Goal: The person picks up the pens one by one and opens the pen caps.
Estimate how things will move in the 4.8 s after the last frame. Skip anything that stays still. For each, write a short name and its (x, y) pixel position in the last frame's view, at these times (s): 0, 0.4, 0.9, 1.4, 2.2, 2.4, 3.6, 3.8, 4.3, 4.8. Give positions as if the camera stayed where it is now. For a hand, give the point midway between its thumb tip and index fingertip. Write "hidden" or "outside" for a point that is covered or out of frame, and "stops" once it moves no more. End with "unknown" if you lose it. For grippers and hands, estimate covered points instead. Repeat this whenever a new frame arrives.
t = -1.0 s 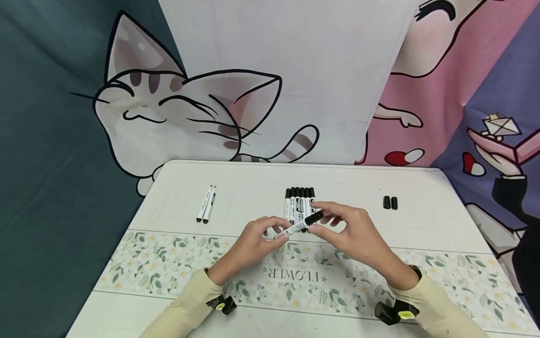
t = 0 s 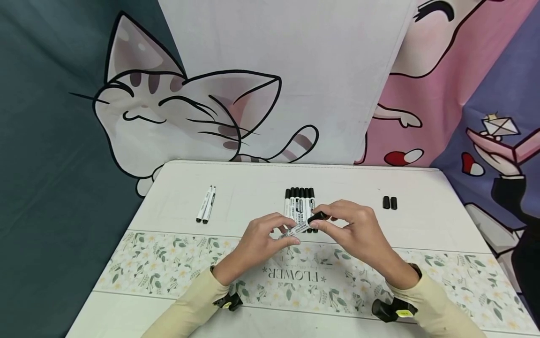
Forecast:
white marker pen: (296, 229) (296, 230) (296, 232) (296, 233) (289, 230) (281, 221) (225, 190) (215, 189) (199, 189) (196, 198)
black pen cap: (317, 218) (316, 220) (315, 222) (315, 222) (326, 212) (337, 205) (355, 198) (356, 197) (361, 195) (372, 197)
left hand: (299, 236) (298, 236) (296, 236) (296, 236) (287, 234) (278, 229) (221, 197) (212, 196) (196, 192) (192, 198)
right hand: (312, 221) (311, 223) (308, 226) (308, 227) (322, 215) (333, 208) (356, 200) (358, 200) (362, 199) (373, 200)

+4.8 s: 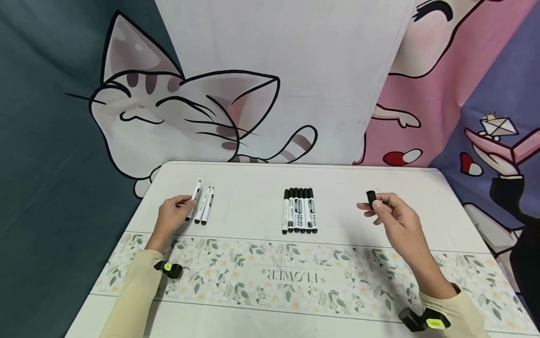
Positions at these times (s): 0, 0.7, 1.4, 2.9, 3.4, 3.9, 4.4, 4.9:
black pen cap: (371, 198) (377, 200) (383, 198) (409, 188) (408, 194) (402, 200) (398, 202) (398, 203)
left hand: (191, 199) (193, 204) (193, 204) (238, 210) (251, 218) (258, 220) (271, 216) (280, 208)
right hand: (372, 201) (378, 203) (384, 201) (411, 187) (412, 193) (406, 200) stops

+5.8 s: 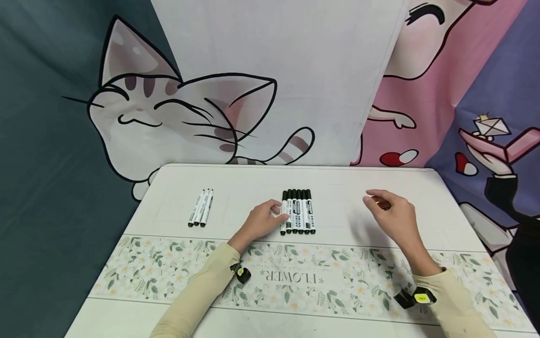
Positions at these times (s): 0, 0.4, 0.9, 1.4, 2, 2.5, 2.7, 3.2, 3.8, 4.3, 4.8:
white marker pen: (284, 213) (284, 214) (283, 213) (283, 213) (275, 207) (281, 204) (285, 209) (287, 223) (289, 230) stops
black pen cap: (284, 195) (285, 196) (284, 195) (284, 195) (281, 191) (291, 185) (297, 191) (304, 210) (307, 216) stops
left hand: (285, 210) (285, 212) (282, 214) (281, 214) (272, 215) (278, 211) (282, 214) (286, 227) (287, 232) (293, 234) (292, 233)
right hand: (366, 195) (352, 201) (338, 206) (323, 208) (320, 207) (321, 199) (319, 199) (310, 204) (302, 217) (303, 218) (302, 222)

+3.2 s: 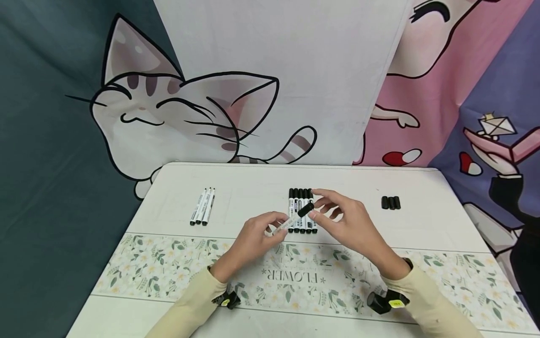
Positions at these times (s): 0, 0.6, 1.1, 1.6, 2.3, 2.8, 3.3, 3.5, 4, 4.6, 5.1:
white marker pen: (289, 223) (291, 229) (292, 229) (292, 228) (293, 231) (292, 233) (293, 234) (292, 235) (286, 233) (249, 209) (224, 199)
black pen cap: (305, 209) (309, 216) (311, 216) (309, 218) (309, 222) (309, 224) (309, 227) (308, 228) (319, 219) (344, 205) (358, 201)
left hand: (288, 226) (289, 231) (295, 234) (294, 232) (294, 233) (294, 235) (293, 237) (292, 237) (287, 237) (250, 213) (223, 201)
right hand: (311, 203) (303, 216) (305, 217) (304, 221) (304, 226) (304, 228) (304, 231) (304, 232) (315, 221) (343, 207) (360, 203)

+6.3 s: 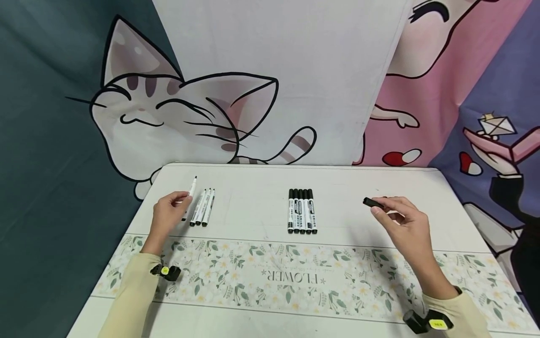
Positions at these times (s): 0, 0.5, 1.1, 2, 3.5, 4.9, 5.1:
white marker pen: (191, 194) (190, 199) (193, 204) (194, 207) hidden (193, 208) (193, 208)
black pen cap: (373, 204) (373, 204) (379, 199) (381, 200) (405, 182) (402, 201) (402, 201)
left hand: (187, 195) (187, 200) (189, 203) (188, 204) (229, 201) (260, 215) (263, 213)
right hand: (375, 205) (376, 205) (378, 204) (384, 205) (408, 183) (409, 202) (408, 202)

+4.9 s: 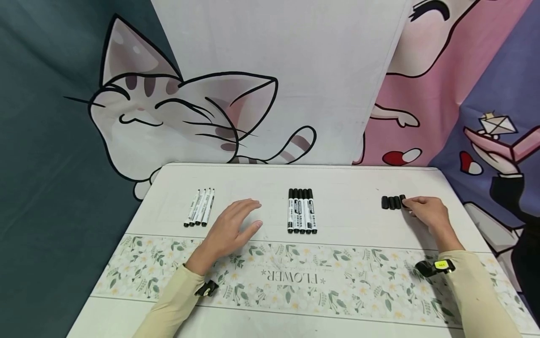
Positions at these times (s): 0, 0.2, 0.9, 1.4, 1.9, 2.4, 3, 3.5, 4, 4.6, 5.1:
white marker pen with black cap: (290, 211) (290, 211) (290, 211) (290, 211) (290, 211) (290, 211) (290, 211) (290, 210) (288, 209) (282, 204) (285, 197)
left hand: (260, 215) (263, 213) (274, 207) (280, 204) (287, 206) (291, 209) (290, 211) (289, 214) (287, 213) (279, 213) (280, 207)
right hand: (409, 201) (408, 201) (402, 201) (379, 201) (359, 205) (345, 212) (333, 220) (332, 221) (333, 220) (340, 213) (339, 207)

